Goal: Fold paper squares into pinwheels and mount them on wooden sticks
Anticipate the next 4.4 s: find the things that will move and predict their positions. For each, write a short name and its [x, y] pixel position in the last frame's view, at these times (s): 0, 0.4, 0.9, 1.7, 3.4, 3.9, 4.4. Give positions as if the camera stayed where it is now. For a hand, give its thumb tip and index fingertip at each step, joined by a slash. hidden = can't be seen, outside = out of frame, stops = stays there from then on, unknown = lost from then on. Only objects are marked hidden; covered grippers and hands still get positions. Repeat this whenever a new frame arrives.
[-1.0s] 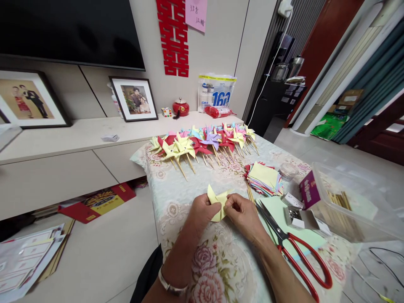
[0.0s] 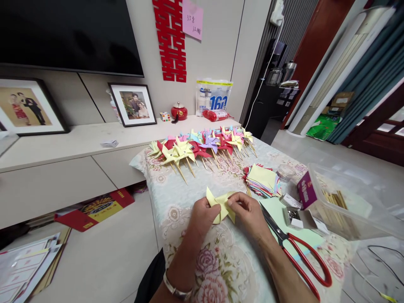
yellow paper pinwheel: [221, 205] [219, 199] [215, 195] [231, 185] stops
left hand: [222, 207]/[223, 205] [218, 200]/[220, 199] [217, 195]/[216, 196] [233, 185]/[235, 187] [230, 185]/[231, 184] stops
right hand: [229, 202]/[230, 207] [234, 193]/[233, 191] [255, 213]/[247, 211] [299, 215]/[295, 223] unknown

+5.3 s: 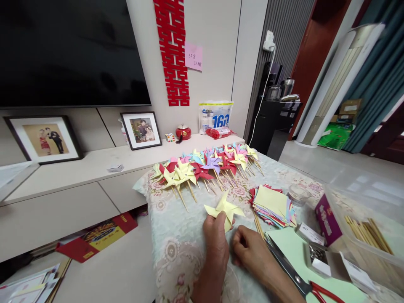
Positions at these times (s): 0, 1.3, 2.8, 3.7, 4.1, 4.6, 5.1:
yellow paper pinwheel: [223, 210] [228, 213] [237, 218] [237, 219] [237, 218] [239, 218] [240, 220]
left hand: [225, 211]/[226, 212] [232, 212]/[232, 208] [243, 221]/[240, 212] [244, 222]/[241, 216] [245, 220]/[242, 212] stops
right hand: [237, 246]/[237, 246] [248, 220]/[246, 225] [246, 219]/[246, 226] [246, 220]/[246, 227] [245, 219]/[247, 222] [246, 219]/[251, 199] [246, 221]/[252, 203]

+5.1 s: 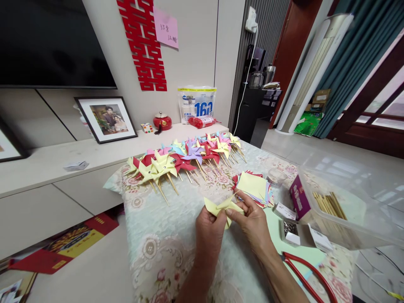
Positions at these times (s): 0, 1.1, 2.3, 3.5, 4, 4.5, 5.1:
yellow paper pinwheel: [222, 208] [223, 208] [222, 209] [212, 208] [212, 207] [212, 206] [203, 200]
left hand: [228, 209]/[224, 202] [228, 211]/[225, 203] [229, 210]/[227, 202] [215, 206]/[214, 201] [215, 206]/[215, 200] [215, 206]/[214, 200] [206, 202]/[203, 199]
right hand: [226, 209]/[234, 190] [227, 209]/[232, 194] [227, 207]/[229, 198] unknown

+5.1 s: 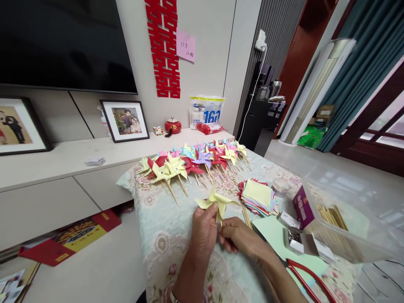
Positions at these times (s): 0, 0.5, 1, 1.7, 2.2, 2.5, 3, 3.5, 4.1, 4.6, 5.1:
yellow paper pinwheel: [215, 202] [224, 208] [235, 214] [231, 246] [229, 252] [242, 235] [250, 228] [252, 227] [252, 228] [254, 226] [253, 223]
wooden stick: [220, 219] hidden hidden [228, 205] [223, 217] [223, 206] [235, 214] [238, 217] [239, 217] stops
left hand: [219, 203]/[215, 201] [228, 209]/[223, 206] [237, 219]/[233, 211] [216, 206]/[226, 213] [225, 207]/[223, 206] [224, 206]/[222, 206] [237, 215]/[237, 215] [238, 217]/[239, 218] [238, 217]/[239, 220] stops
right hand: [223, 236]/[222, 243] [241, 209]/[240, 197] [235, 214]/[236, 214] [229, 247]/[233, 245] [227, 254]/[229, 250] [236, 234]/[238, 236] [243, 217]/[242, 223] [242, 218]/[244, 221] [242, 220]/[243, 223] [243, 221]/[245, 223] [244, 221]/[245, 214]

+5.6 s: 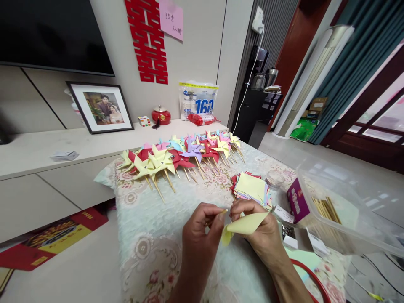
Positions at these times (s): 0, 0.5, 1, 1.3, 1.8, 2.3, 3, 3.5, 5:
yellow paper pinwheel: [241, 226] [231, 237] [220, 235] [223, 233] [237, 230] [240, 227] [243, 227] [244, 226] [244, 221]
wooden stick: [224, 212] [199, 209] [205, 206] [214, 209] [218, 209] [226, 213] [229, 216] stops
left hand: [222, 212]/[222, 213] [194, 198]/[189, 196] [199, 200]/[192, 192] [210, 209]/[221, 207] [220, 213]/[221, 210] [228, 215]/[228, 215] [229, 218]/[231, 217] [228, 218]/[232, 218] [225, 221]/[233, 221]
right hand: [233, 225]/[233, 214] [221, 239]/[223, 240] [221, 225]/[219, 234] [225, 221]/[222, 230] [230, 223]/[227, 229] [231, 219]/[232, 222] [232, 220]/[234, 221] [233, 220]/[236, 222] [236, 215]/[234, 216]

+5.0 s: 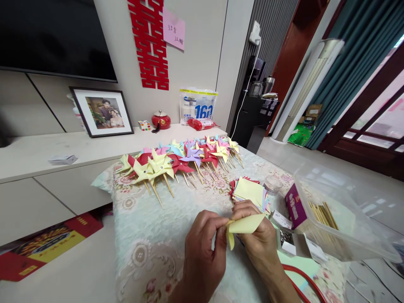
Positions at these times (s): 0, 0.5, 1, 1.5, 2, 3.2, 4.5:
yellow paper pinwheel: [242, 226] [246, 226] [243, 232] [238, 227] [215, 214] [225, 210] [211, 207]
wooden stick: [229, 223] [235, 221] [233, 225] [220, 237] [208, 247] [217, 225] [218, 239]
metal thumbtack: hidden hidden hidden hidden [215, 215] hidden [211, 206]
left hand: [223, 227]/[232, 227] [231, 240]/[236, 222] [221, 228]/[232, 227] [223, 228]/[229, 234] [220, 227]/[218, 218] [222, 224]/[220, 215] [220, 219]/[214, 209]
right hand: [235, 220]/[232, 222] [240, 219]/[236, 220] [234, 227]/[236, 226] [233, 228]/[239, 231] [231, 216]/[228, 198] [232, 213]/[233, 209] [233, 211]/[229, 209]

